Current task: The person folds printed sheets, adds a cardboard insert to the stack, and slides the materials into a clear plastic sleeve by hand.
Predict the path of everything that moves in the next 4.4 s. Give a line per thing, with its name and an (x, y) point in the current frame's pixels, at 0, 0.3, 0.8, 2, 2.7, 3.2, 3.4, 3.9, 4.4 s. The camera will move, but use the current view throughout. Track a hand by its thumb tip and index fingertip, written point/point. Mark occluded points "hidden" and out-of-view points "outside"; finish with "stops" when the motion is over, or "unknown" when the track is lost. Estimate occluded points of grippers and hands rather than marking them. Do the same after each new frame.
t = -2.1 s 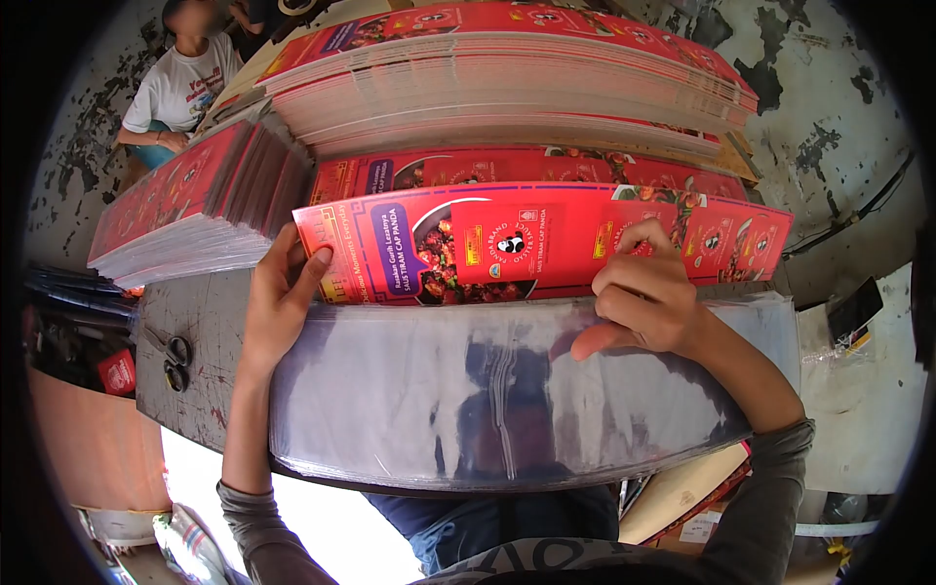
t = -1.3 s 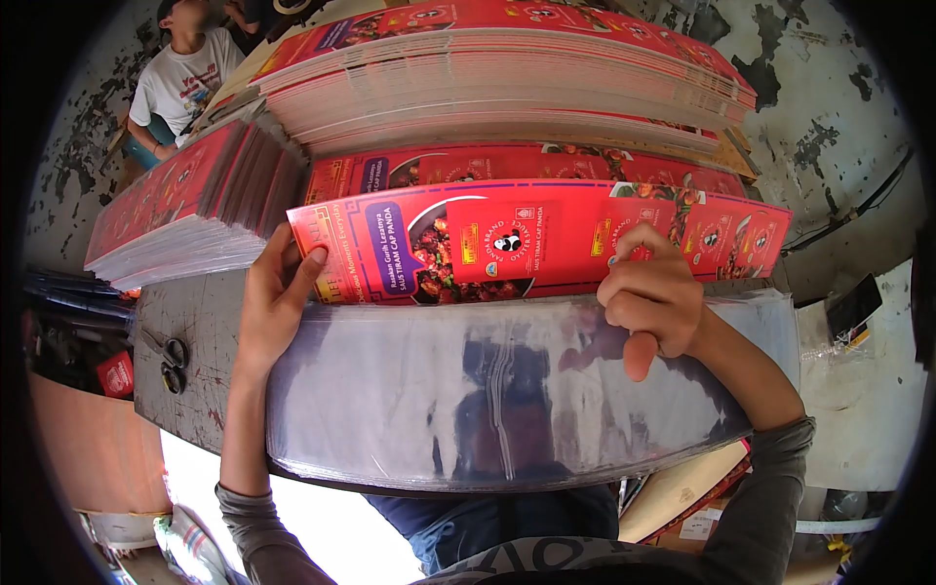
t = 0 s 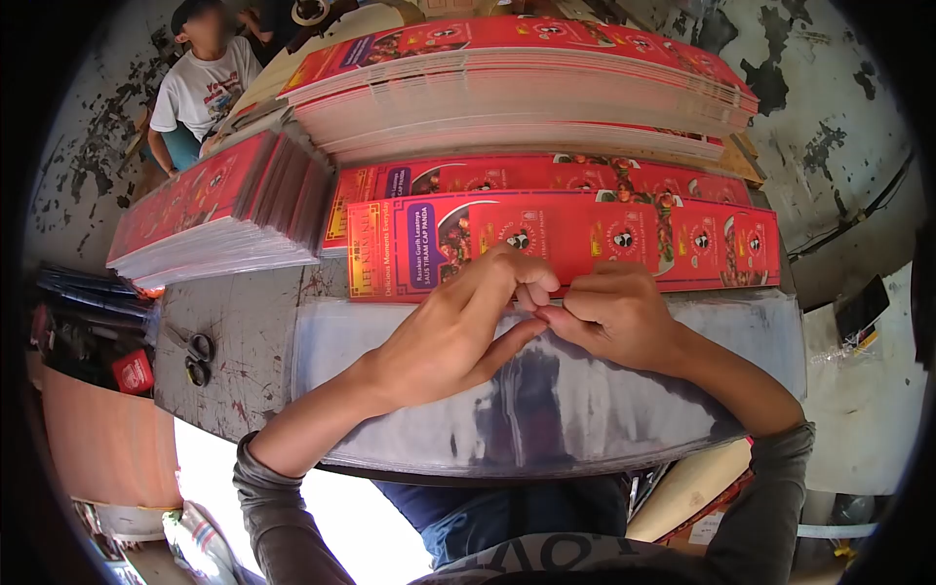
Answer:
left hand: (538, 327)/(542, 287) (538, 328)/(543, 287) (528, 329)/(546, 315) (528, 342)/(545, 327) (530, 319)/(542, 293) (523, 328)/(552, 308) (532, 342)/(552, 326) (518, 320)/(531, 291) (531, 333)/(554, 285)
right hand: (546, 322)/(584, 325) (546, 319)/(581, 322) (551, 322)/(569, 320) (548, 326)/(566, 321) (546, 309)/(569, 315) (547, 320)/(563, 316) (552, 329)/(568, 320) (542, 324)/(578, 314) (544, 333)/(584, 318)

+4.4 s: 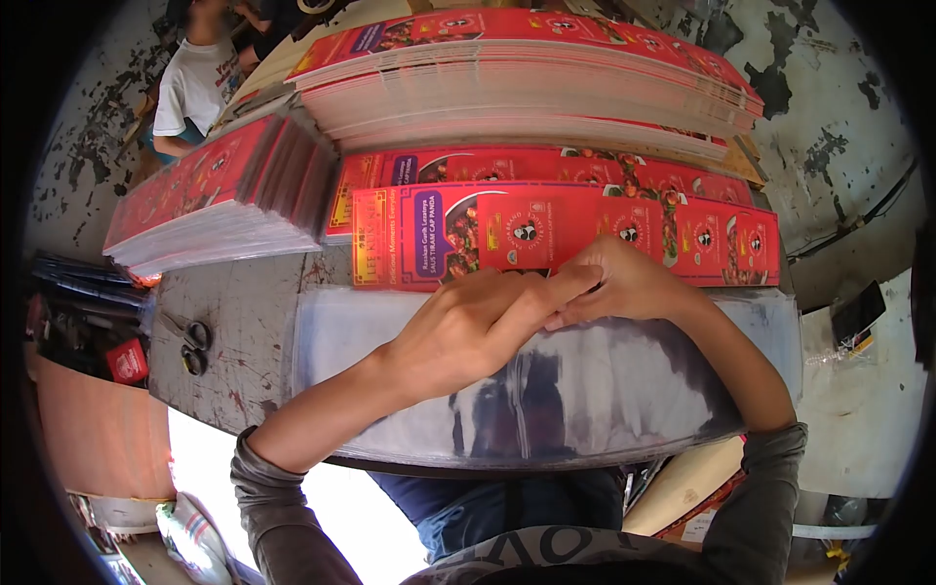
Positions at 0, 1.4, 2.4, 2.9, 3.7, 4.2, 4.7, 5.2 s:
left hand: (540, 324)/(567, 274) (540, 321)/(576, 247) (545, 326)/(574, 232) (546, 327)/(586, 273) (516, 294)/(556, 230) (530, 329)/(561, 287) (538, 336)/(583, 269) (525, 316)/(569, 259)
right hand: (551, 323)/(591, 310) (547, 337)/(589, 315) (552, 353)/(599, 312) (551, 349)/(563, 326) (549, 357)/(594, 309) (546, 355)/(592, 313) (547, 354)/(581, 320) (547, 357)/(595, 311)

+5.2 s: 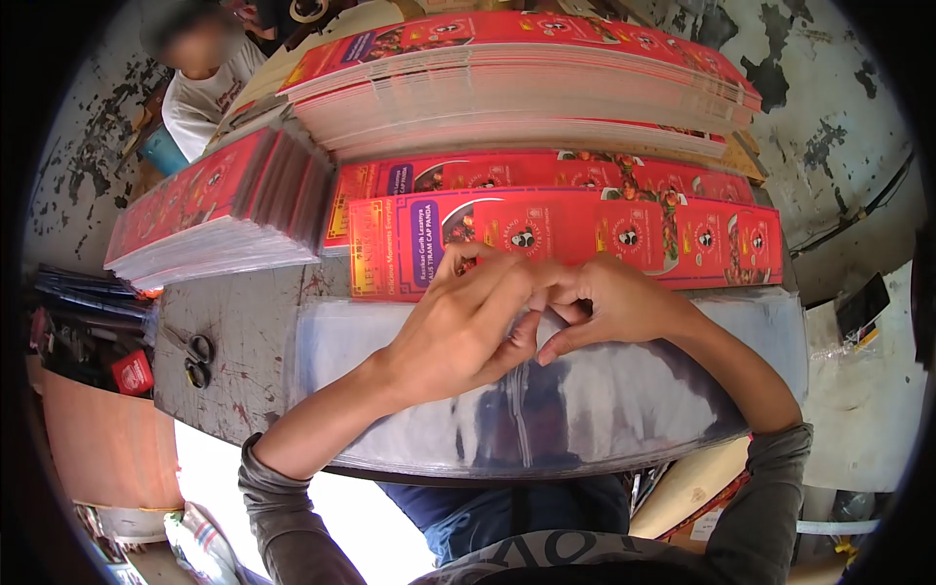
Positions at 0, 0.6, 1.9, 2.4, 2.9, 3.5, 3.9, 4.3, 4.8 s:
long red printed cardboard sheet: (575, 238) (575, 238) (575, 238) (575, 238) (575, 238) (575, 238) (573, 239) (595, 235) (597, 237)
left hand: (524, 326)/(565, 269) (544, 348)/(567, 315) (520, 326)/(563, 266) (512, 307)/(529, 281) (519, 297)/(490, 311) (491, 264)/(469, 314) (513, 318)/(498, 297) (427, 389)/(420, 307) (371, 372)/(346, 322)
right hand: (547, 365)/(595, 318) (546, 361)/(586, 326) (536, 329)/(585, 315) (538, 329)/(575, 321) (552, 288)/(606, 307) (551, 259)/(611, 295) (587, 253)/(600, 183) (642, 244)/(646, 186) (693, 222)/(707, 217)

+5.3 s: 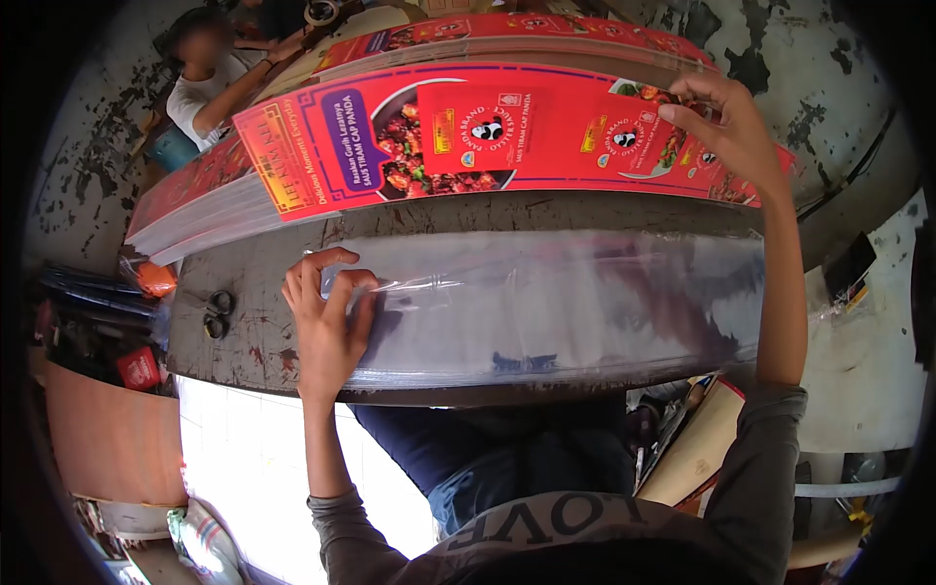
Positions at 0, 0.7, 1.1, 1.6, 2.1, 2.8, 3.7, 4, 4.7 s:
long red printed cardboard sheet: (557, 130) (475, 163) (453, 174) (562, 109) (593, 136) (575, 200) (605, 252) (580, 244) (620, 140)
left hand: (361, 299)/(364, 279) (361, 279)/(332, 264) (359, 277)/(325, 261) (348, 273)/(319, 256) (388, 122)/(370, 109) (202, 224)/(246, 170) (210, 308)/(301, 326) (209, 299)/(296, 320) (405, 266)/(399, 237)
right hand: (661, 112)/(672, 105) (570, 122)/(584, 117) (538, 134)/(557, 130) (653, 119)/(658, 113) (711, 205)/(711, 195) (685, 201)/(731, 180) (669, 203)/(683, 251) (664, 211)/(681, 242) (688, 152)/(670, 131)

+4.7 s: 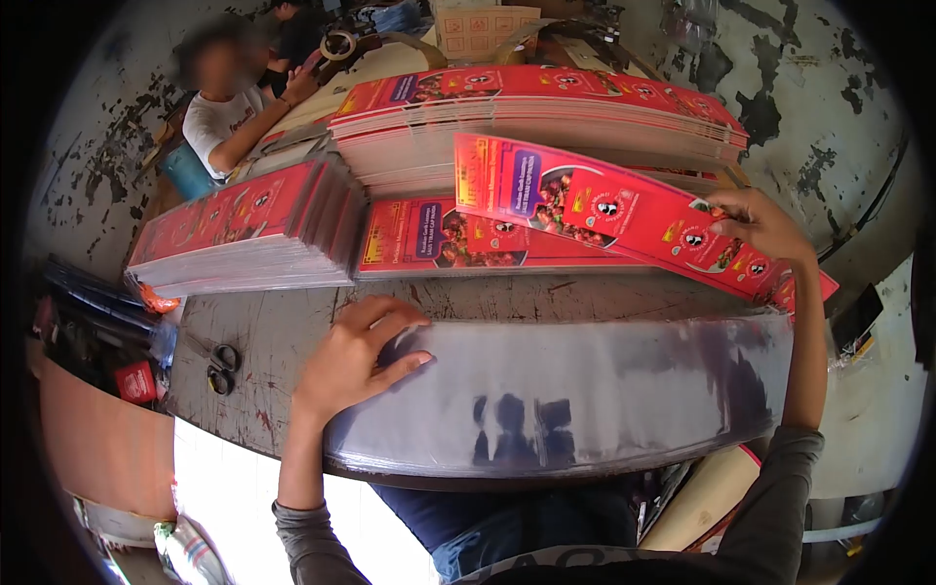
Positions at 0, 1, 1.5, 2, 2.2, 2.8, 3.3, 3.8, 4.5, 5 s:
long red printed cardboard sheet: (648, 222) (630, 240) (484, 203) (306, 156) (302, 195) (562, 283) (558, 287) (554, 322) (555, 331) (563, 336)
clear plastic sleeve: (563, 395) (557, 394) (563, 400) (571, 401) (576, 400) (559, 399) (534, 398) (548, 405) (557, 397) (555, 395)
left hand: (424, 358)/(418, 327) (412, 353)/(388, 350) (413, 362)/(374, 359) (388, 354)/(371, 360) (385, 354)/(368, 362) (352, 329)/(339, 333) (333, 336)/(323, 307) (331, 330)/(323, 307) (335, 332)/(329, 309) (412, 355)/(395, 284)
right hand: (715, 234)/(698, 211) (677, 210)/(679, 206) (568, 140)/(573, 141) (390, 95)/(412, 115) (363, 125)/(403, 140) (613, 239)/(624, 242) (604, 251)/(630, 250) (594, 283)/(623, 276) outside/(513, 555) (713, 330)/(718, 261)

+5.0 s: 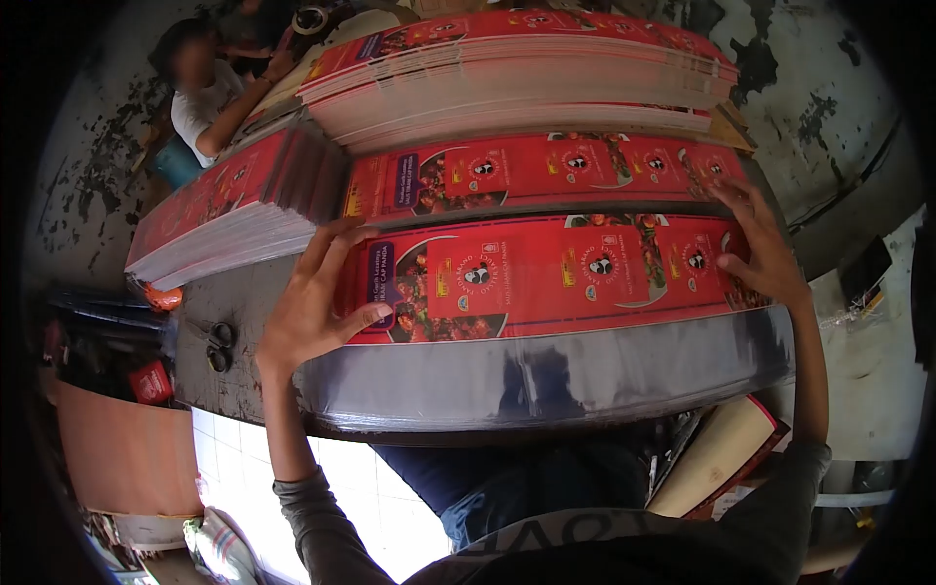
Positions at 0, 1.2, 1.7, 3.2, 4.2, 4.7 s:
long red printed cardboard sheet: (544, 273) (541, 278) (545, 292) (544, 310) stops
left hand: (389, 305)/(366, 234) (327, 260)/(323, 243) (319, 259)/(321, 251) (338, 278)/(334, 269) (352, 299)/(343, 259) (368, 314)/(362, 288)
right hand: (713, 267)/(712, 193) (752, 256)/(759, 217) (752, 258)/(764, 225) (752, 258)/(768, 237) stops

